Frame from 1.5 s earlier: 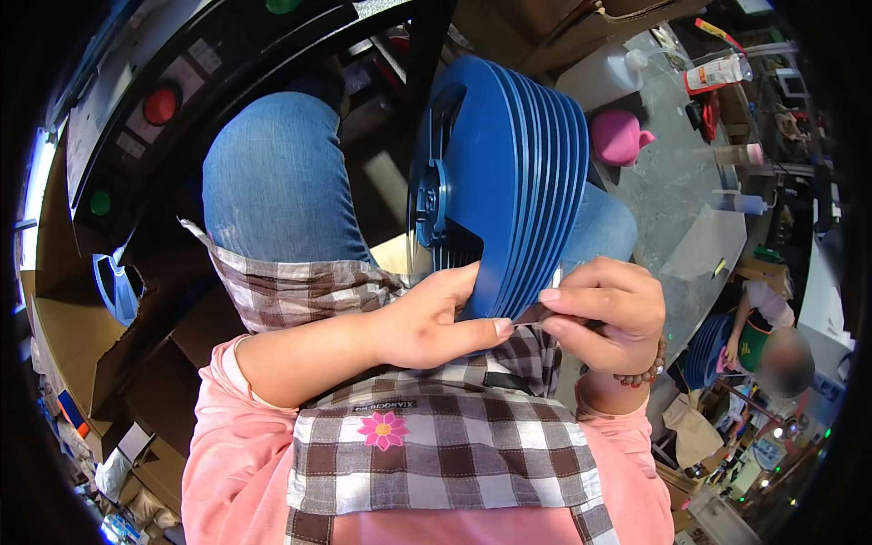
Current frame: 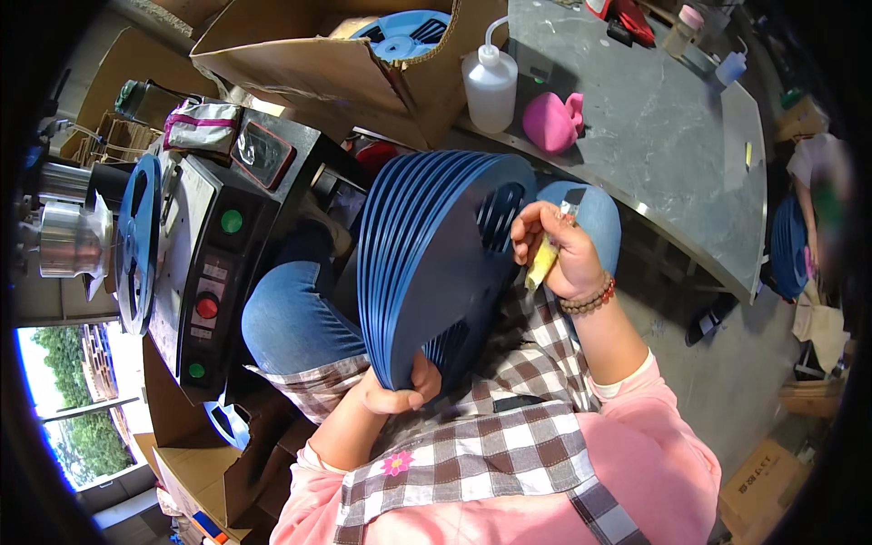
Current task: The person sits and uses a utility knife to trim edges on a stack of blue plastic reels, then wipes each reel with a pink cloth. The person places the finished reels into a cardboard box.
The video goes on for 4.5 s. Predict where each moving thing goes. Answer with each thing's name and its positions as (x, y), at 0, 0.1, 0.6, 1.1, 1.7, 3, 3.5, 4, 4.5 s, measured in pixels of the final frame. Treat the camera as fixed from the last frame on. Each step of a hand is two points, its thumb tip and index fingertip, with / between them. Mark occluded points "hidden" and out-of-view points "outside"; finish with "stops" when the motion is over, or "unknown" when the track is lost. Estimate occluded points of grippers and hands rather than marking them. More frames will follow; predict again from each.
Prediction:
stack of blue plastic reels: (439, 262) (446, 261) (468, 257) (453, 258) (434, 259) (394, 307) (394, 300) (404, 304) (436, 292)
utility knife with yellowish handle: (549, 248) (554, 249) (566, 254) (571, 255) (593, 253) (513, 329) (493, 379) (487, 411) (505, 407)
left hand: (414, 407)/(411, 382) (421, 413)/(419, 393) (431, 425)/(419, 414) (415, 416)/(412, 401) (377, 418)/(382, 396) (294, 176)/(311, 202) (320, 155)/(327, 176) (326, 158)/(388, 195) (407, 380)/(424, 357)
right hand: (551, 208)/(526, 215) (556, 210)/(530, 220) (567, 227)/(544, 237) (570, 222)/(542, 231) (590, 225)/(564, 237) (506, 361)/(518, 375) (483, 358)/(492, 388) (480, 357)/(462, 407) (526, 338)/(502, 392)

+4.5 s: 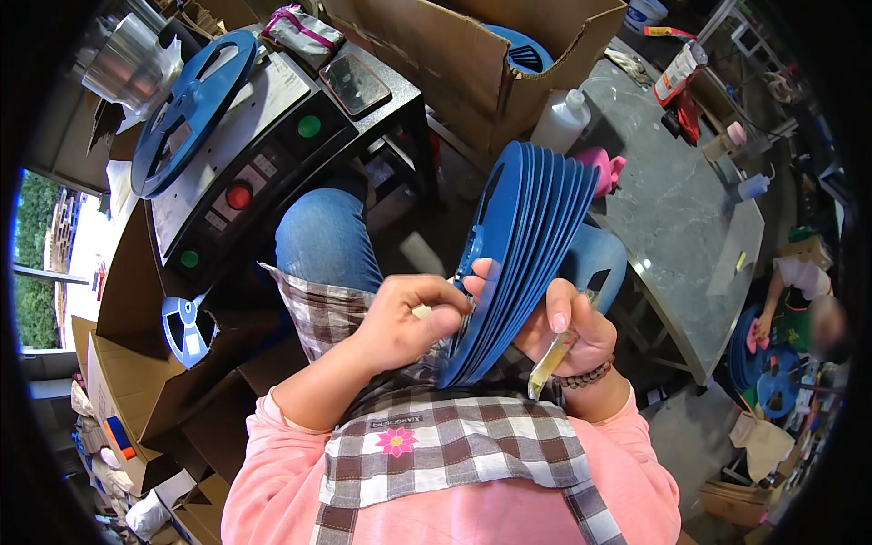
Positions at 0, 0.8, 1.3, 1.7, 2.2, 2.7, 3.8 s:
stack of blue plastic reels: (520, 245) (475, 226) (445, 227) (447, 225) (457, 228) stops
utility knife with yellowish handle: (559, 346) (559, 284) (516, 248) (517, 253) (512, 256) (495, 308) (511, 267)
left hand: (461, 315)/(463, 308) (494, 322)/(509, 296) (478, 324)/(489, 277) (477, 334)/(491, 284) (478, 343)/(494, 284) (482, 343)/(498, 294) (477, 339)/(492, 282)
right hand: (588, 294)/(562, 331) (566, 253)/(516, 264) (517, 252)/(506, 234) (512, 267)/(506, 235) (520, 270)/(506, 239) (518, 312)/(502, 289) (521, 279)/(510, 249)

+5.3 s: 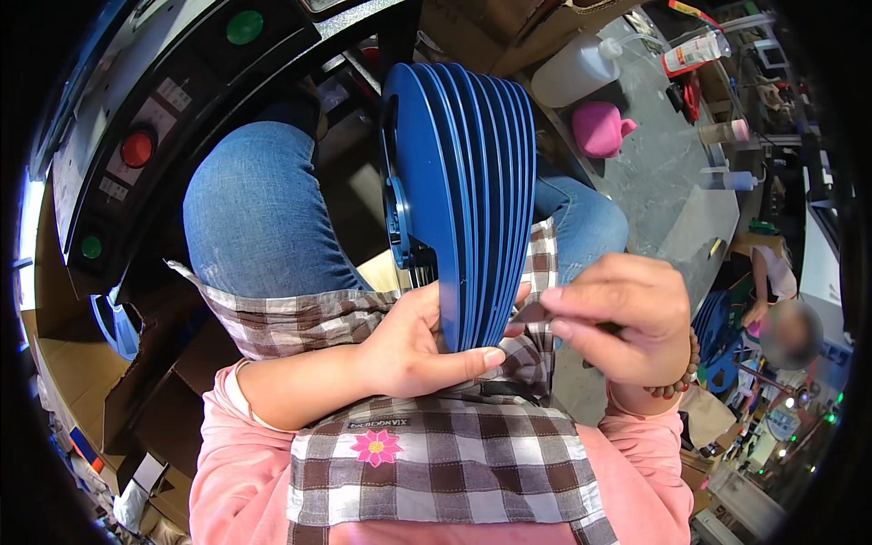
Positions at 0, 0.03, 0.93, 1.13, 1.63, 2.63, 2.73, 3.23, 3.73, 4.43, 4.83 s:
utility knife with yellowish handle: (540, 312) (545, 303) (553, 284) (544, 274) (524, 335) (512, 331) (526, 321) (541, 270) (538, 295) (538, 277) (538, 289)
left hand: (498, 356)/(515, 283) (496, 357)/(514, 285) (500, 357)/(514, 287) (500, 357)/(515, 288) (500, 358)/(517, 285) (498, 361)/(518, 291) (498, 360)/(519, 289) (490, 358)/(515, 308) stops
right hand: (561, 322)/(548, 292) (563, 315)/(551, 284) (567, 300)/(557, 265) (561, 289)/(549, 255) (550, 339)/(534, 320) (533, 331)/(531, 306) (540, 326)/(540, 297) (547, 285)/(544, 250) (547, 308)/(548, 275) (546, 290)/(543, 257) (546, 303)/(541, 269)

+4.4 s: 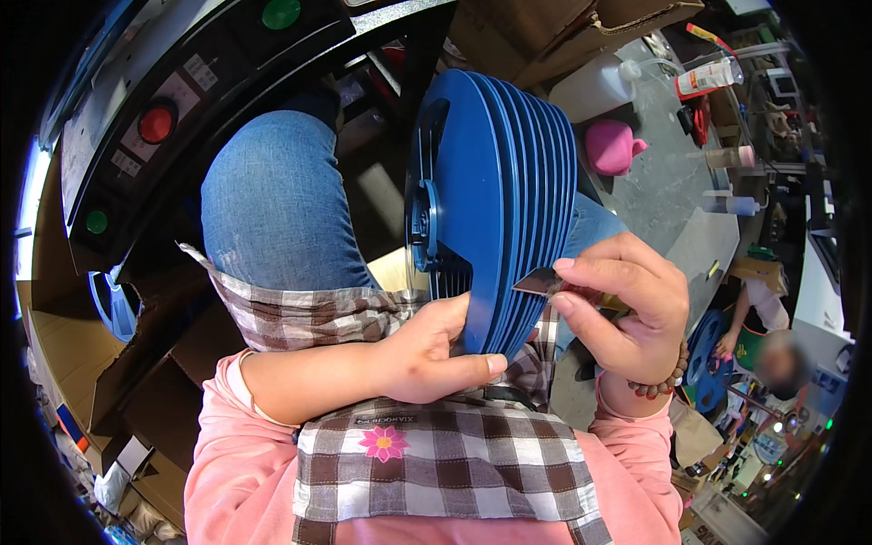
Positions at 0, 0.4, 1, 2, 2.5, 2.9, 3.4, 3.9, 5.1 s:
stack of blue plastic reels: (493, 202) (495, 203) (495, 202) (494, 199) (494, 200) (493, 201) (490, 198) (483, 207) (369, 242)
utility knife with yellowish handle: (556, 285) (555, 297) (539, 315) (555, 283) (526, 334) (549, 277) (530, 335) (603, 269) hidden
left hand: (501, 364)/(527, 316) (500, 368)/(531, 310) (498, 364)/(527, 314) (496, 361)/(526, 308) (499, 361)/(530, 305) (495, 362)/(526, 303) (500, 363)/(533, 306) (492, 345)/(512, 318) (158, 347)/(218, 350)
right hand: (561, 298)/(563, 266) (561, 311)/(560, 278) (551, 319)/(552, 291) (560, 294)/(564, 265) (543, 335)/(541, 313) (548, 291)/(552, 257) (538, 344)/(538, 319) (598, 289)/(606, 254) (562, 248)/(499, 221)

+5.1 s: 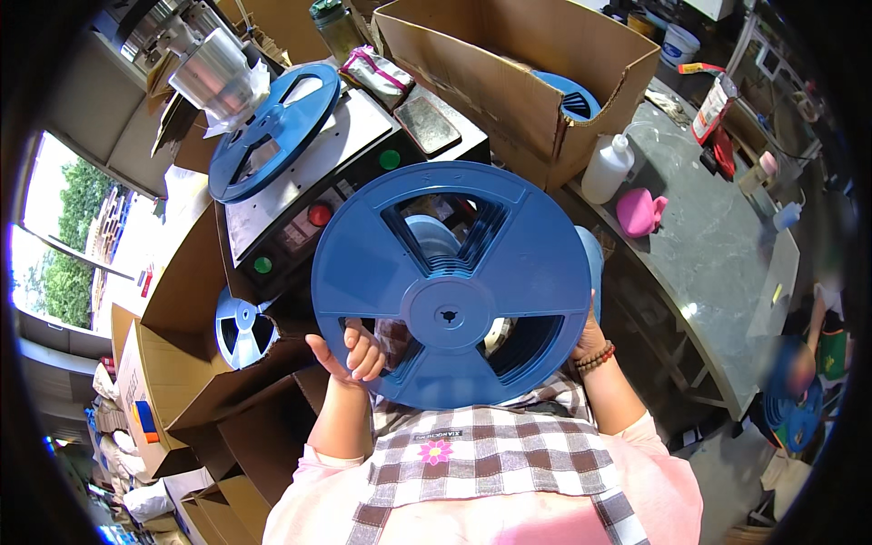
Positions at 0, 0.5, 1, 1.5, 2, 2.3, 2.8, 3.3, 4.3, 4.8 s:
stack of blue plastic reels: (451, 289) (488, 287) (563, 285) (552, 298) (547, 295) (542, 293) (529, 291) stops
utility knife with yellowish handle: hidden hidden hidden (638, 234) (632, 182) (623, 180) (607, 176) stops
white squeeze bottle with bent spout: (608, 170) (608, 170) (608, 170) (608, 170) (608, 170) (610, 168) (634, 240) (623, 278) (622, 279) (617, 258)
left hand: (304, 336)/(349, 343) (368, 311)/(384, 308) (469, 292)/(460, 294) (473, 299)/(466, 311) (470, 304)/(467, 313) (466, 303)/(463, 315) (452, 302)/(448, 310) stops
right hand: (589, 291)/(547, 285) (622, 320)/(586, 298) (680, 289)/(636, 278) (632, 231)/(632, 239) (631, 178)/(630, 170) (591, 176)/(635, 163) (616, 259)/(641, 235) (607, 293)/(624, 274) (606, 295)/(620, 279) (601, 274)/(616, 261)

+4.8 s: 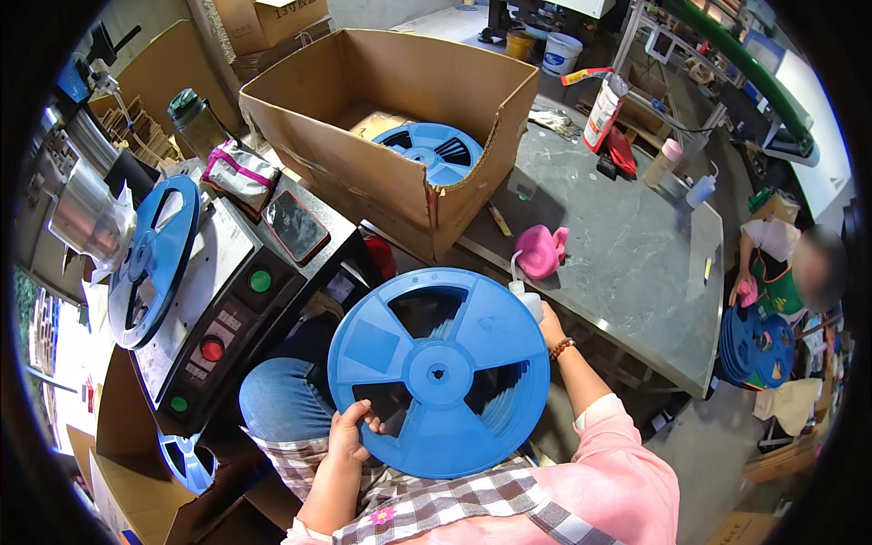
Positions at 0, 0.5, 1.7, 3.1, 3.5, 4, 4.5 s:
stack of blue plastic reels: (439, 372) (439, 372) (447, 365) (442, 335) (437, 347) (436, 352) (431, 356)
white squeeze bottle with bent spout: (526, 304) (504, 217) (497, 212) stops
pink cloth: (541, 251) (541, 251) (548, 245) (416, 443) (528, 299) (535, 289) (462, 349)
left hand: (363, 401)/(363, 408) (366, 400)/(365, 409) (379, 397)/(377, 400) (331, 348)/(363, 368) (334, 347)/(365, 365) (327, 353)/(374, 364) (313, 370)/(374, 368)
right hand: (514, 321)/(527, 301) (488, 230)/(524, 206) (562, 239)/(560, 244) (428, 410)/(419, 394) (518, 296)/(520, 289) (522, 274)/(529, 258) (458, 329)/(463, 314)

